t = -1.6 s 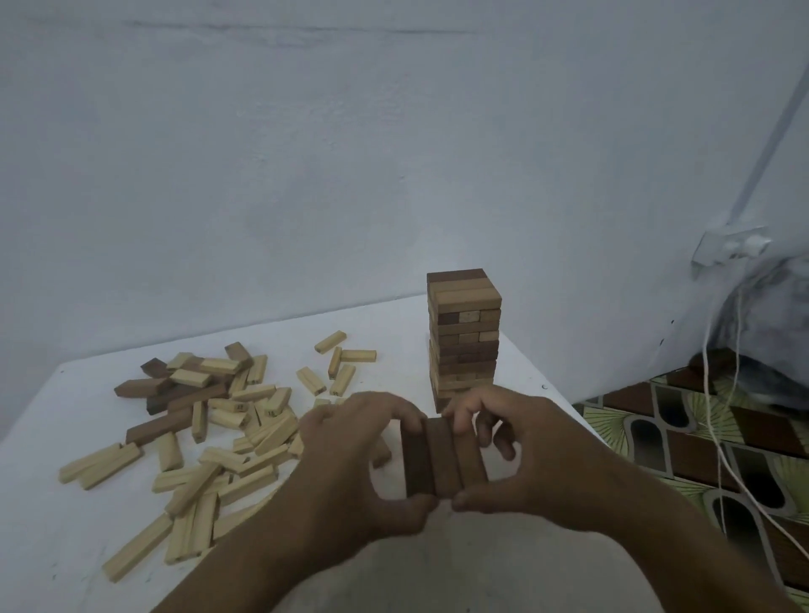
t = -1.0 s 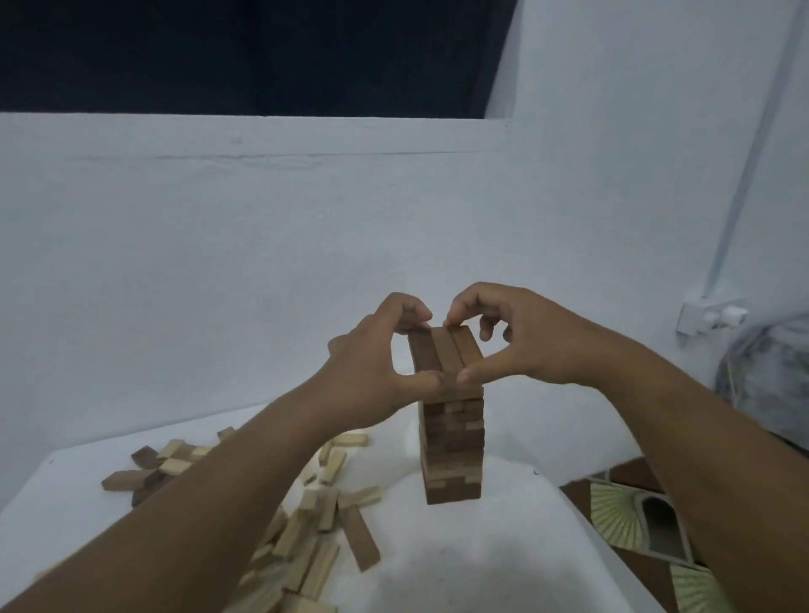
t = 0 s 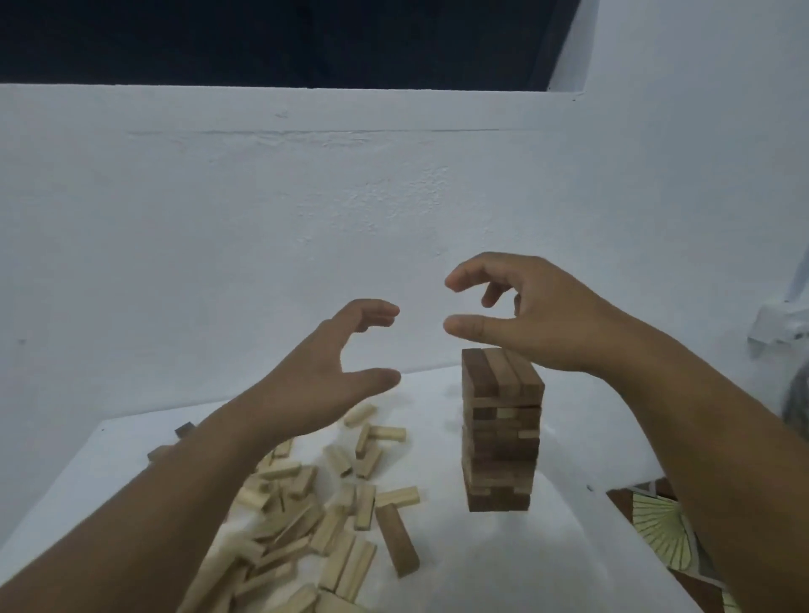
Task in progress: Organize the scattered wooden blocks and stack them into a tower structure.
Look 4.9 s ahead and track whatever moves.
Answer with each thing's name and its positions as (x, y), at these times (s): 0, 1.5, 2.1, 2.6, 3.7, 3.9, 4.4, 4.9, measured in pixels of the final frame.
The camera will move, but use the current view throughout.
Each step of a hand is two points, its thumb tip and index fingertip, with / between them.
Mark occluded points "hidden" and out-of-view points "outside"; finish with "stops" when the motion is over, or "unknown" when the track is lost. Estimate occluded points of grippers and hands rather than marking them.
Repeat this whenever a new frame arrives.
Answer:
row of three brown wooden blocks: hidden hidden hidden (440, 587) outside outside (436, 606) (435, 609)
left hand: (396, 369)/(398, 310) (134, 492)/(161, 466) (370, 534)/(369, 509) (429, 574)/(409, 577) outside/(385, 609) outside outside outside
right hand: (445, 319)/(445, 280) (233, 460)/(226, 464) (439, 587)/(420, 570) outside/(459, 578) outside/(444, 609) outside/(447, 599) outside outside/(455, 600)

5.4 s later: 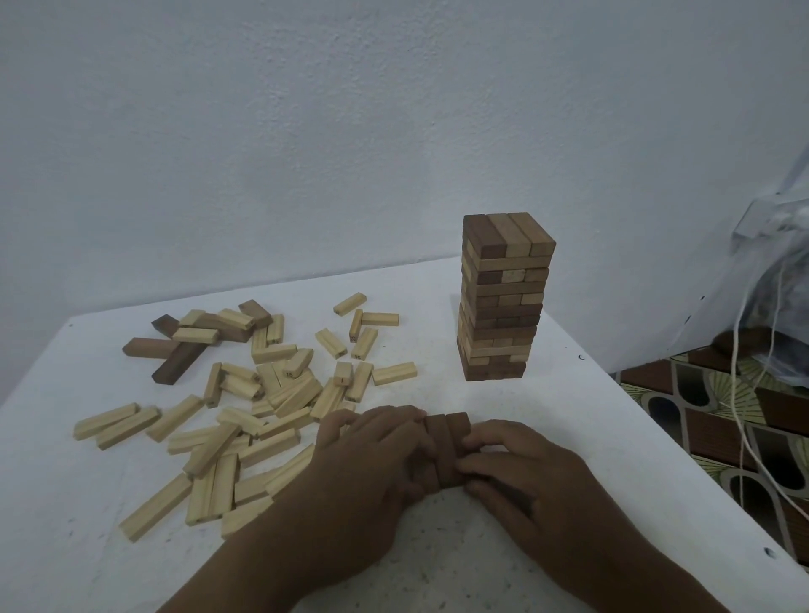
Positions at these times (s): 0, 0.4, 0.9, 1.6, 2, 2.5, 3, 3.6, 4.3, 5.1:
row of three brown wooden blocks: (442, 451) (441, 456) (446, 467) (454, 480) (464, 434) (519, 208) (512, 216) (507, 221) stops
set of three dark brown wooden blocks: (163, 349) (163, 349) (163, 349) (163, 349) (163, 349) (163, 349) (163, 349) (163, 349) (163, 354) (143, 344)
left hand: (415, 476)/(442, 447) (425, 480)/(439, 446) (425, 484)/(440, 455) (421, 517)/(423, 473) (423, 480)/(415, 411) (485, 247)/(443, 182) (489, 234)/(458, 182) (387, 233)/(366, 162) (181, 369)/(166, 348) (96, 347)/(101, 337)
right hand: (468, 476)/(443, 468) (479, 462)/(465, 441) (445, 540)/(442, 445) (471, 543)/(476, 429) (486, 495)/(505, 394) (553, 243)/(592, 159) (541, 232)/(559, 171) (493, 157)/(517, 62) (255, 327)/(219, 301) (251, 298)/(237, 293)

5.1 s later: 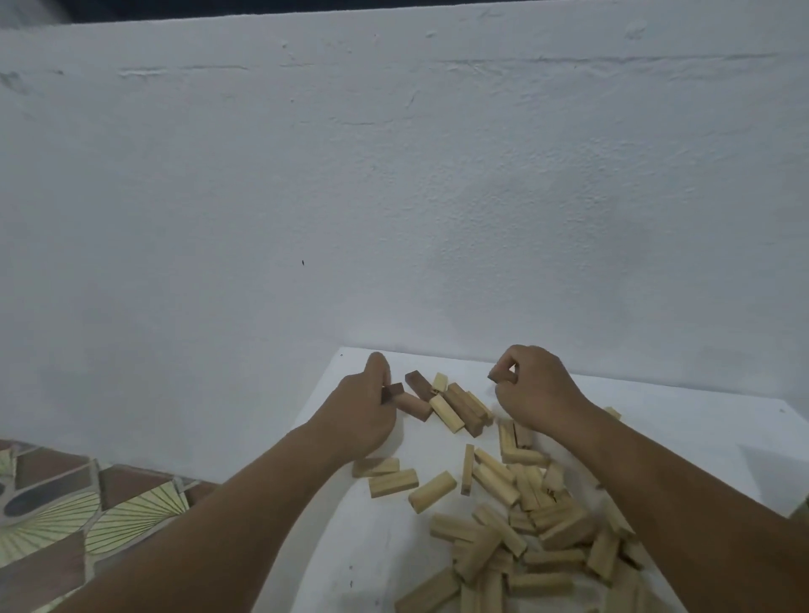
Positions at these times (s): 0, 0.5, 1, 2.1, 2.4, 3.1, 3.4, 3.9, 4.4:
set of three medium-brown wooden blocks: (487, 392) (466, 407) (467, 405) (647, 532) (715, 586) outside outside outside outside
set of three dark brown wooden blocks: (403, 398) (395, 398) (368, 455) (401, 380) (442, 399) (619, 561) outside (592, 562) (569, 601)
left hand: (378, 394)/(384, 386) (408, 400)/(381, 419) (396, 447)/(362, 488) (428, 402)/(421, 396) (485, 415)/(479, 425) outside outside outside outside
right hand: (509, 386)/(499, 377) (492, 417)/(492, 422) (474, 415)/(477, 414) (642, 553)/(639, 532) (716, 610)/(702, 580) outside outside outside outside

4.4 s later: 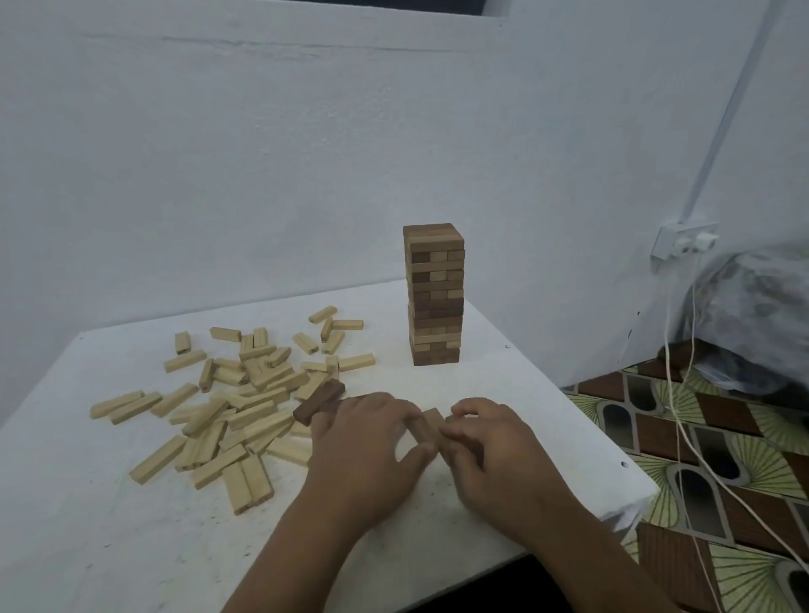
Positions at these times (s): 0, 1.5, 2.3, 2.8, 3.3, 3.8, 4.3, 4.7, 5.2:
set of three medium-brown wooden blocks: (431, 430) (443, 362) (434, 208) (433, 229) stops
set of three dark brown wooden blocks: (320, 401) (320, 401) (320, 401) (320, 401) (320, 401) (336, 408) (352, 422) (365, 427) (382, 430)
left hand: (436, 433)/(426, 407) (440, 396)/(429, 331) (439, 215)/(423, 162) (433, 233)/(420, 184) (410, 211)/(389, 164) (329, 401)/(340, 377) (322, 410)/(338, 392) (339, 419)/(355, 407) (351, 417)/(358, 429)
right hand: (448, 438)/(431, 430) (455, 396)/(454, 335) (441, 219)/(436, 174) (439, 239)/(426, 192) (440, 215)/(429, 159) (339, 450)/(339, 417) (372, 448)/(369, 422) (353, 456)/(380, 426) (372, 444)/(390, 440)

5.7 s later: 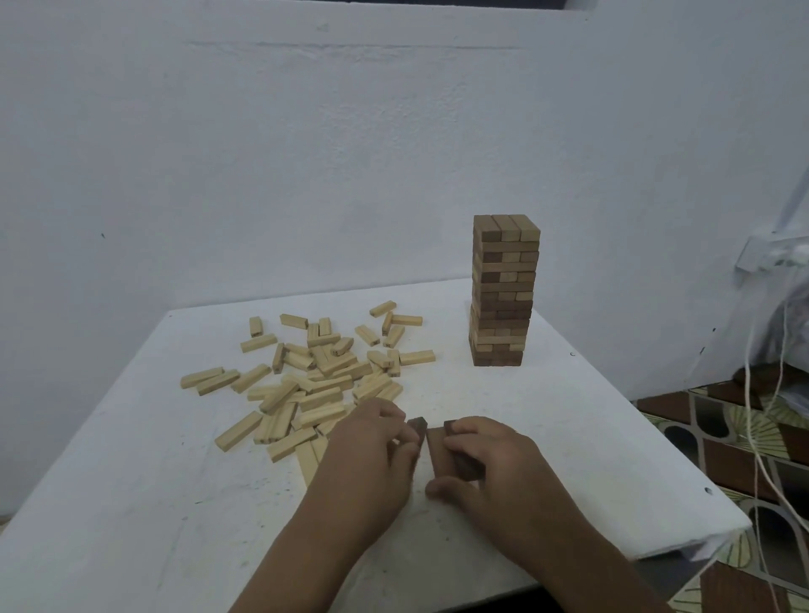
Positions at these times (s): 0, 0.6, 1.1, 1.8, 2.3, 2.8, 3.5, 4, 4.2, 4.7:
set of three dark brown wooden blocks: (440, 450) (434, 455) (435, 458) (428, 476) (428, 482) (430, 479) (514, 222) (512, 203) (508, 214) (509, 216)
left hand: (411, 432)/(425, 438) (406, 461)/(425, 449) (410, 472)/(424, 450) (407, 494)/(428, 464) (396, 507)/(415, 475) (405, 508)/(416, 474) (495, 248)/(454, 192) (499, 211)/(466, 174) (497, 226)/(469, 185) (471, 183)/(484, 191)
right hand: (422, 479)/(433, 431) (436, 495)/(434, 478) (423, 499)/(433, 465) (437, 518)/(443, 462) (443, 519)/(441, 457) (451, 525)/(453, 458) (540, 256)/(572, 193) (530, 215)/(546, 166) (528, 227)/(541, 180) (570, 185)/(521, 197)

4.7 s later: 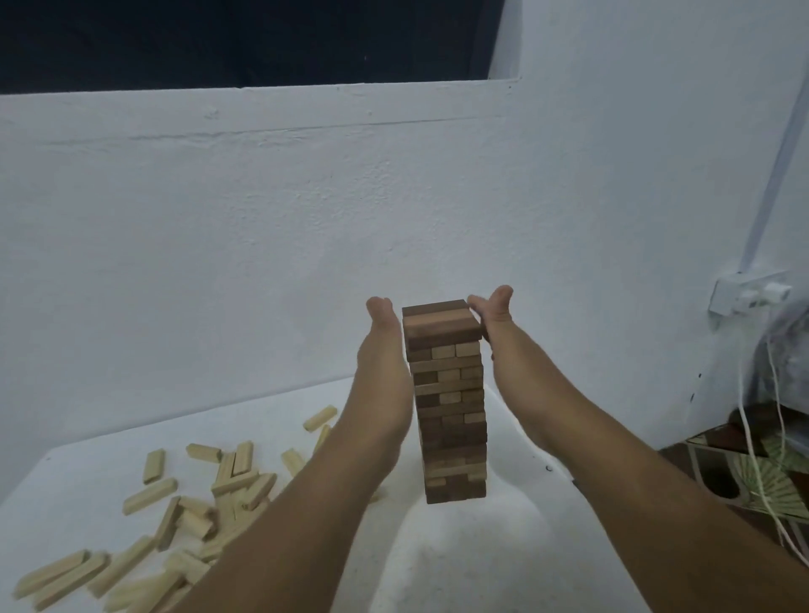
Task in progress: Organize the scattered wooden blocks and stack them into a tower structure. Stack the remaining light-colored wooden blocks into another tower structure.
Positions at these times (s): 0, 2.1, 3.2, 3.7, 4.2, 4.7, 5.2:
pile of light wooden blocks: (209, 518) (245, 557) outside outside outside outside outside
left hand: (380, 297)/(409, 292) (155, 464)/(159, 439) (145, 531)/(157, 495) (212, 469)/(226, 452) (220, 544)/(237, 552) outside outside
right hand: (505, 289)/(455, 294) (293, 418)/(299, 429) (266, 566)/(262, 549) (297, 579)/(293, 579) outside outside outside

